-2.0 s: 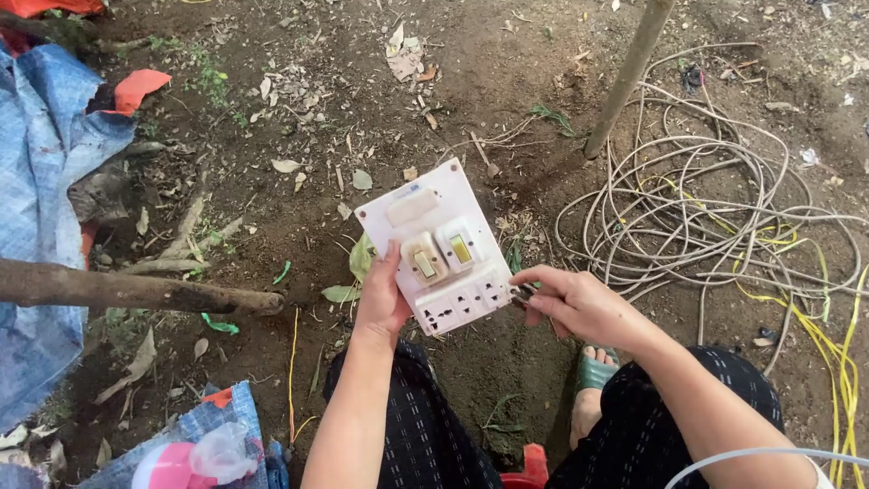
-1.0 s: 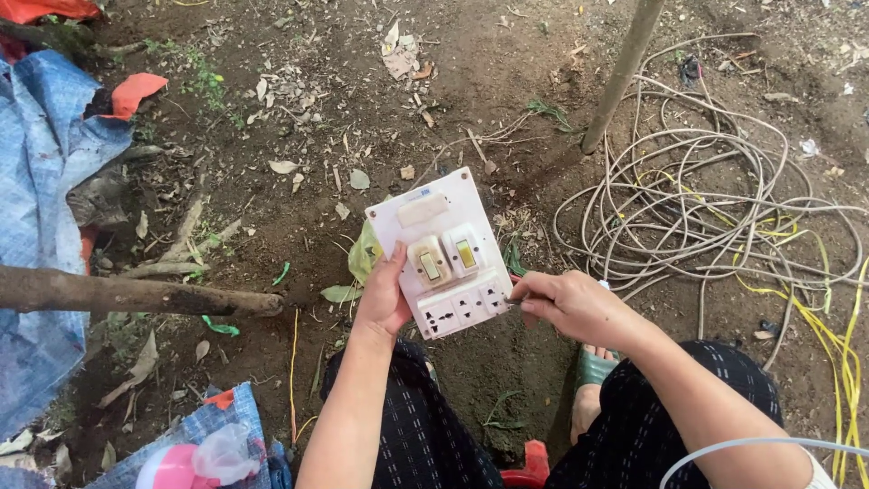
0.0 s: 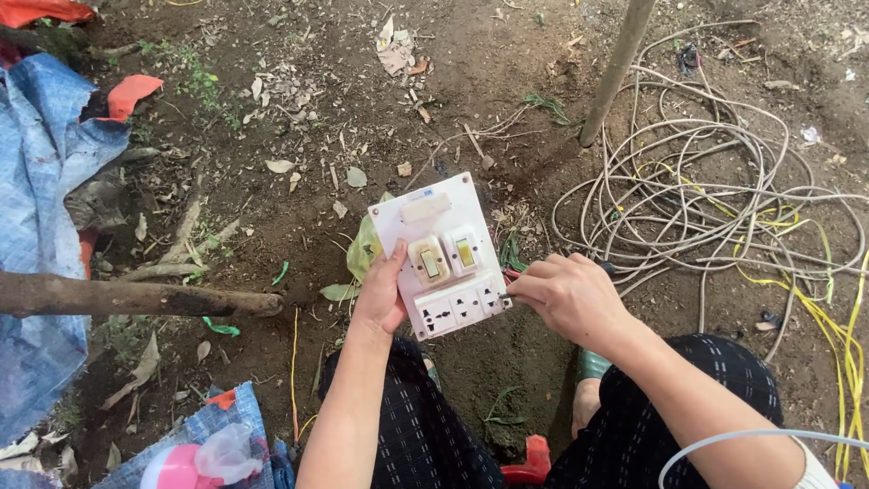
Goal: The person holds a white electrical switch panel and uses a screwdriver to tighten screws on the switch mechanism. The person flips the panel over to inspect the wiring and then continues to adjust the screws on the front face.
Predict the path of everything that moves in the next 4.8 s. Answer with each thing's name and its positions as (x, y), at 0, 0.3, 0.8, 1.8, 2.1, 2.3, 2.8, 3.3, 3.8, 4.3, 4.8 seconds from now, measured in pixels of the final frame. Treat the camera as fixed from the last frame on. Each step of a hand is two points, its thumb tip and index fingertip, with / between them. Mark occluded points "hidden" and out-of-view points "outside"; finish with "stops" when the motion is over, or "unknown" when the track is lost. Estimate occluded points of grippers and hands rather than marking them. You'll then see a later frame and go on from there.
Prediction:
white electrical switch panel: (440, 255) (436, 254) (437, 254) (412, 234) (409, 234) (409, 234) (421, 243) (428, 247) (412, 235) stops
black-handled screwdriver: (508, 297) (506, 297) (503, 296) (515, 304) (518, 304) stops
left hand: (404, 236)/(417, 232) (398, 234)/(413, 229) (398, 234)/(412, 227) (370, 234)/(383, 221) (368, 238)/(381, 224) (367, 236)/(379, 223) (376, 242)/(399, 232) (385, 237)/(410, 230) (368, 234)/(387, 223) (367, 238)/(379, 224) (368, 234)/(380, 219)
right hand: (514, 298)/(520, 295) (516, 304)/(520, 305) (512, 295)/(515, 298) (501, 284)/(489, 253) (505, 278)/(487, 253) (498, 289)/(485, 254) (501, 280)/(490, 251) (505, 274)/(495, 250) (500, 282)/(488, 249) (505, 276)/(488, 253) (505, 284)/(487, 261)

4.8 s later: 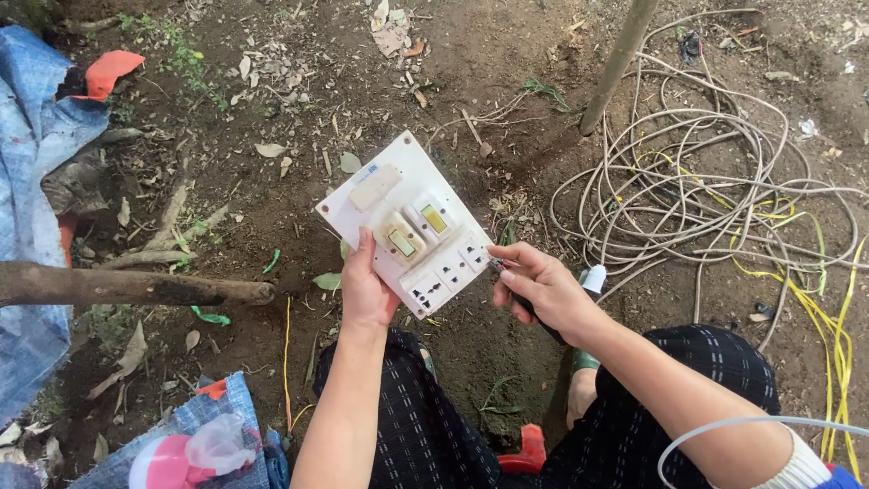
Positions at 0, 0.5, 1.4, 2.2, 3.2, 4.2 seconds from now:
white electrical switch panel: (409, 224) (425, 232) (451, 254) (453, 257) (470, 262) (484, 268)
black-handled screwdriver: (523, 300) (573, 294) (537, 286) hidden hidden hidden
left hand: (364, 223)/(377, 208) (386, 226)/(398, 217) (421, 233)/(423, 217) (424, 257)/(422, 234) (442, 294)/(445, 299) (427, 267)/(445, 255)
right hand: (506, 275)/(487, 252) (539, 244)/(532, 244) (490, 259)/(489, 259) (493, 261)/(490, 254) (532, 282)/(527, 284) (529, 310)/(528, 305)

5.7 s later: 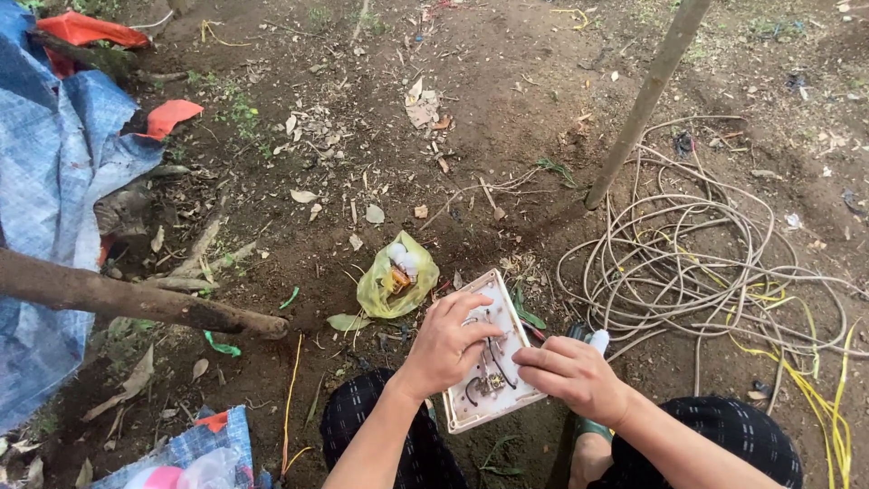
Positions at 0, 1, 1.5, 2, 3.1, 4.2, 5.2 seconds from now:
white electrical switch panel: (486, 352) (485, 354) (486, 352) (503, 341) (506, 347) (498, 360) (490, 369)
left hand: (481, 343)/(501, 334) (486, 339)/(488, 337) (489, 339)/(491, 330) (460, 346)/(477, 305) (492, 376)/(475, 296) (442, 360)/(475, 318) (471, 339)/(472, 344)
right hand: (533, 378)/(523, 373) (534, 378)/(524, 370) (539, 373)/(524, 368) (545, 349)/(544, 343) (567, 393)/(551, 382) (560, 414)/(545, 398) (556, 423)/(535, 409)

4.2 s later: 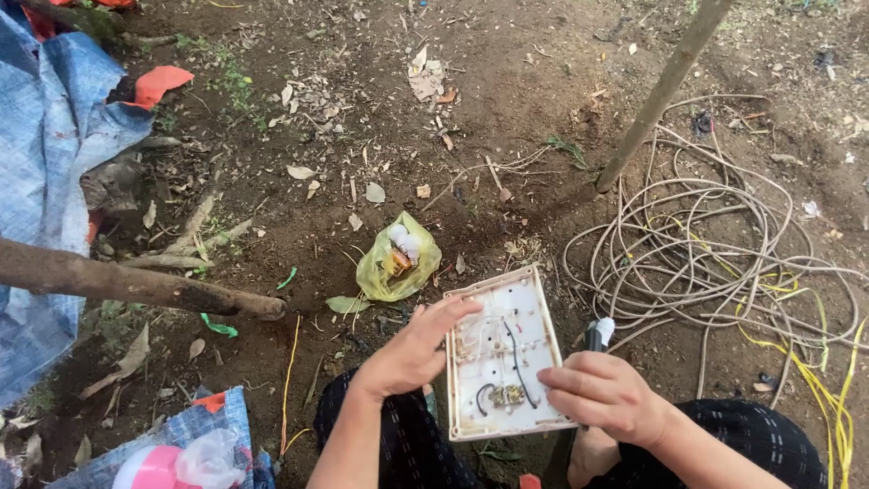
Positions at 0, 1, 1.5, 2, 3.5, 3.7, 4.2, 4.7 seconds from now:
white electrical switch panel: (505, 356) (497, 364) (491, 368) (491, 369) (523, 337) (520, 339) (514, 342) (499, 327)
black-handled screwdriver: (595, 340) (589, 345) (582, 349) (581, 350) (587, 364) (589, 359) (586, 345) (582, 315)
left hand: (446, 353)/(481, 309) (478, 331)/(478, 337) (477, 332)/(485, 311) (483, 330)/(489, 323) (487, 357)/(502, 311) (501, 358)/(503, 318) (500, 334)/(502, 319) (487, 313)/(497, 308)
right hand: (572, 416)/(555, 397) (568, 426)/(544, 408) (553, 424)/(536, 411) (551, 421)/(532, 410) (573, 330)/(572, 321) (569, 318)/(578, 322) (558, 299)/(561, 301) (574, 267)/(576, 250)

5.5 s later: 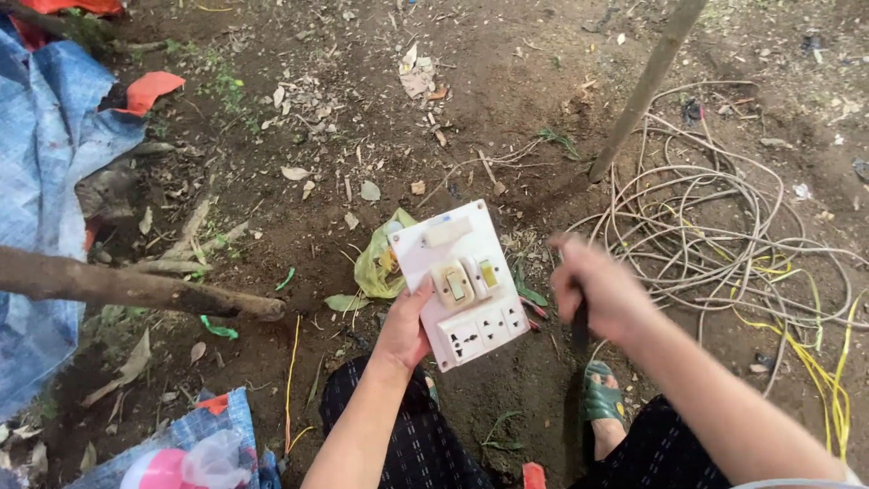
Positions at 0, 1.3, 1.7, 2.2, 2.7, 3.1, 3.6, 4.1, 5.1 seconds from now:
white electrical switch panel: (459, 285) (462, 282) (467, 277) (474, 271) (472, 266) (462, 265) (477, 273) (476, 286) (469, 279)
black-handled screwdriver: (580, 315) (558, 267) (547, 279) (529, 278) (523, 279) (521, 282) (541, 280) (561, 262) (545, 277)
left hand: (433, 277)/(448, 265) (469, 279)/(468, 284) (474, 284)/(468, 299) (483, 294)/(474, 283) (479, 294)/(464, 266) (478, 295)/(467, 268) (484, 299)/(476, 284) (469, 281)/(475, 277) (446, 269)/(454, 259)
right hand: (561, 253)/(541, 252) (564, 285)/(563, 257) (553, 297)/(552, 272) (539, 296)/(534, 273) (528, 293)/(526, 274) (532, 300)/(530, 281) (549, 299)/(541, 282) (568, 280)/(563, 254) (561, 290)/(557, 270)

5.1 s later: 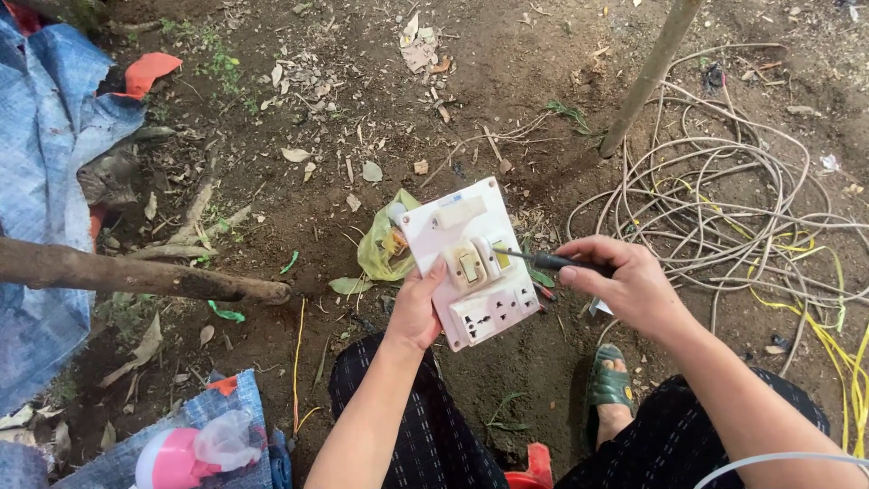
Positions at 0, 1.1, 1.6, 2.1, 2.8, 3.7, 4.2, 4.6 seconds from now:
black-handled screwdriver: (550, 261) (542, 272) (535, 278) (534, 283) (529, 283) (574, 240) (570, 243) (541, 283)
left hand: (446, 254)/(455, 243) (435, 254)/(447, 243) (447, 260)/(456, 253) (467, 265)/(470, 279) (456, 258)/(464, 266) (418, 246)/(441, 237) (420, 251)/(442, 240) (435, 258)/(449, 249)
right hand: (566, 274)/(562, 253) (554, 288)/(553, 267) (550, 296)/(541, 273) (549, 294)/(542, 284) (541, 302)/(534, 276) (593, 255)/(581, 235) (589, 258)/(579, 238) (555, 301)/(545, 278)

